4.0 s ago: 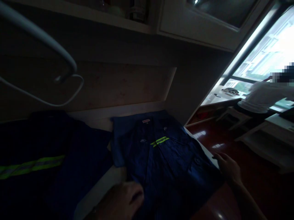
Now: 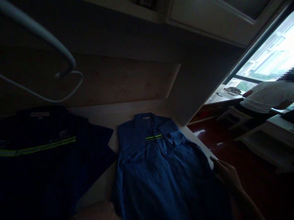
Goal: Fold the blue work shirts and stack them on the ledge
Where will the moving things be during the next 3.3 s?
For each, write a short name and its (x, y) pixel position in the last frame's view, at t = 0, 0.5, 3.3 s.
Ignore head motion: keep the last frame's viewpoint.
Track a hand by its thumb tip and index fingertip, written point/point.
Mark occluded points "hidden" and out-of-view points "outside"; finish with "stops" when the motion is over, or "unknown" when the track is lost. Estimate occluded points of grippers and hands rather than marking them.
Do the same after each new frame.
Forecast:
lighter blue short-sleeved work shirt: (165, 177) (164, 179) (10, 175)
right hand: (212, 155)/(209, 161) (177, 141)/(175, 138) (73, 114)/(73, 110)

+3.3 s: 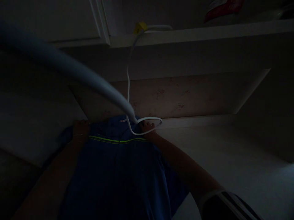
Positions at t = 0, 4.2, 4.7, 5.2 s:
lighter blue short-sleeved work shirt: (117, 177) hidden outside outside

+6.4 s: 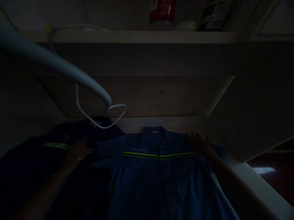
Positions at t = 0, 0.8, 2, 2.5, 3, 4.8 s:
lighter blue short-sleeved work shirt: (161, 186) (161, 189) (163, 184) (161, 188) (165, 195) (163, 185)
left hand: (90, 141)/(91, 140) (121, 153)/(119, 145) (121, 149)/(122, 142) (110, 151)/(112, 146) outside/(82, 213) unknown
right hand: (189, 140)/(187, 134) (196, 143)/(195, 137) (202, 142)/(201, 138) (204, 146)/(202, 142) (219, 205)/(215, 185) (123, 152)/(124, 145)

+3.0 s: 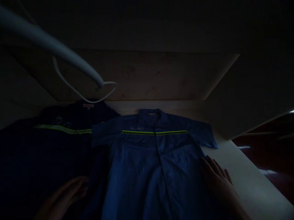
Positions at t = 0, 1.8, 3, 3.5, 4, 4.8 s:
lighter blue short-sleeved work shirt: (158, 168) (157, 160) (158, 165) (160, 169) (162, 169) (158, 168)
right hand: (204, 173)/(203, 159) (120, 134)/(121, 127) unknown

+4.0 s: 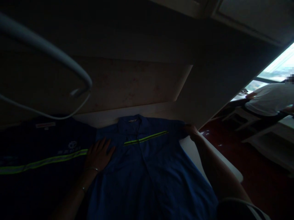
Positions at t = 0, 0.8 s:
right hand: (181, 124)/(183, 122) (159, 137)/(160, 133)

